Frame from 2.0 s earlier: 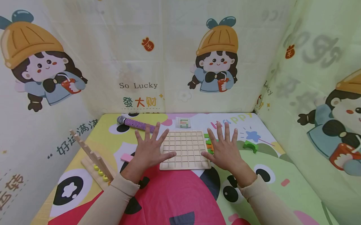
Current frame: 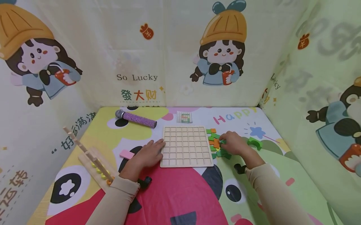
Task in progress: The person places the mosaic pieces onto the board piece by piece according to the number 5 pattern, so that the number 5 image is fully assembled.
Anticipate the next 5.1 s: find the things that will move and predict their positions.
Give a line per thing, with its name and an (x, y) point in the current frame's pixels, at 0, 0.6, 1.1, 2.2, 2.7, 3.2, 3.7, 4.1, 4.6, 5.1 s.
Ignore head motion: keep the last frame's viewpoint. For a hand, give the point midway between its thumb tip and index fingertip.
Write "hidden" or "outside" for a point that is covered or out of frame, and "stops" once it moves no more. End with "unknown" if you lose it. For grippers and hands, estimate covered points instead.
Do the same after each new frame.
dark green rounded mosaic tile: hidden hidden (218, 137) (179, 132) stops
right hand: (221, 144) (221, 147) (217, 139) (180, 132) (179, 132) (178, 133) (188, 132) (207, 130) (215, 130) (214, 131)

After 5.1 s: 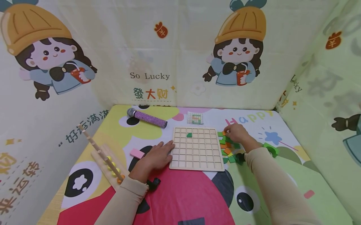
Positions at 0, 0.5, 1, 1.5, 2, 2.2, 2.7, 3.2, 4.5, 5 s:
orange square mosaic tile: (225, 133) (226, 133) (223, 131) (206, 133) (189, 139) stops
right hand: (226, 134) (228, 134) (225, 132) (207, 134) (190, 139) (189, 140) (188, 141) (188, 142) (220, 145) (228, 151)

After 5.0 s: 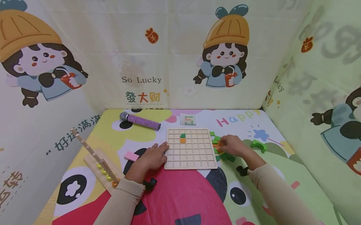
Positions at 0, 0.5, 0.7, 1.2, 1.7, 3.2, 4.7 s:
orange square mosaic tile: (219, 148) (219, 147) (218, 147) (214, 143) (202, 143) (182, 146) (183, 146)
right hand: (219, 148) (220, 150) (220, 150) (216, 144) (203, 143) (182, 146) (221, 145)

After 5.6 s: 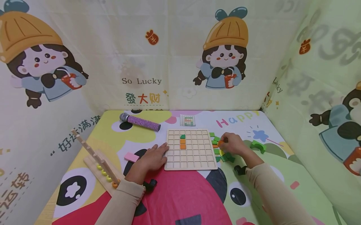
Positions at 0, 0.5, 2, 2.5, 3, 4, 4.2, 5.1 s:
orange square mosaic tile: (221, 143) (208, 142) (189, 146) stops
orange square mosaic tile: (214, 142) hidden hidden hidden (215, 145) (215, 145) (215, 145) (197, 144)
right hand: (221, 144) (209, 143) (189, 147) (202, 142) (216, 146) (215, 147) (216, 146) (198, 144)

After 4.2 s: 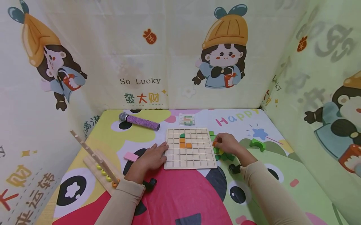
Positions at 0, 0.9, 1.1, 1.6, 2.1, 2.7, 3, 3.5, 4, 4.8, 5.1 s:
orange square mosaic tile: (215, 144) (197, 143) (194, 145) stops
light green square mosaic tile: (212, 133) (212, 133) (212, 133) (212, 133) (212, 133) (212, 133) (211, 133) (211, 134) (211, 134) (210, 132) (204, 133)
right hand: (215, 145) (197, 143) (195, 144) (194, 145) (197, 143) (212, 134) (212, 133) (212, 134) (212, 134) (212, 132) (205, 132)

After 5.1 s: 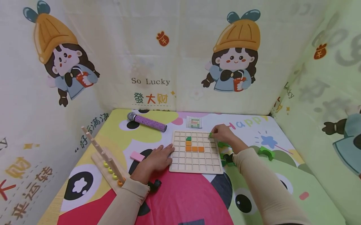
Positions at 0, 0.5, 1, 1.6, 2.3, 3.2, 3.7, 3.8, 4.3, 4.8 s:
light green square mosaic tile: (211, 136) (197, 137) (194, 138) stops
light green square mosaic tile: hidden hidden hidden hidden hidden (220, 144) (221, 144) (221, 143) (211, 140) (201, 138)
right hand: (212, 135) (198, 137) (195, 138) (195, 137) (211, 139) (221, 145) (222, 144) (222, 142) (212, 139) (202, 137)

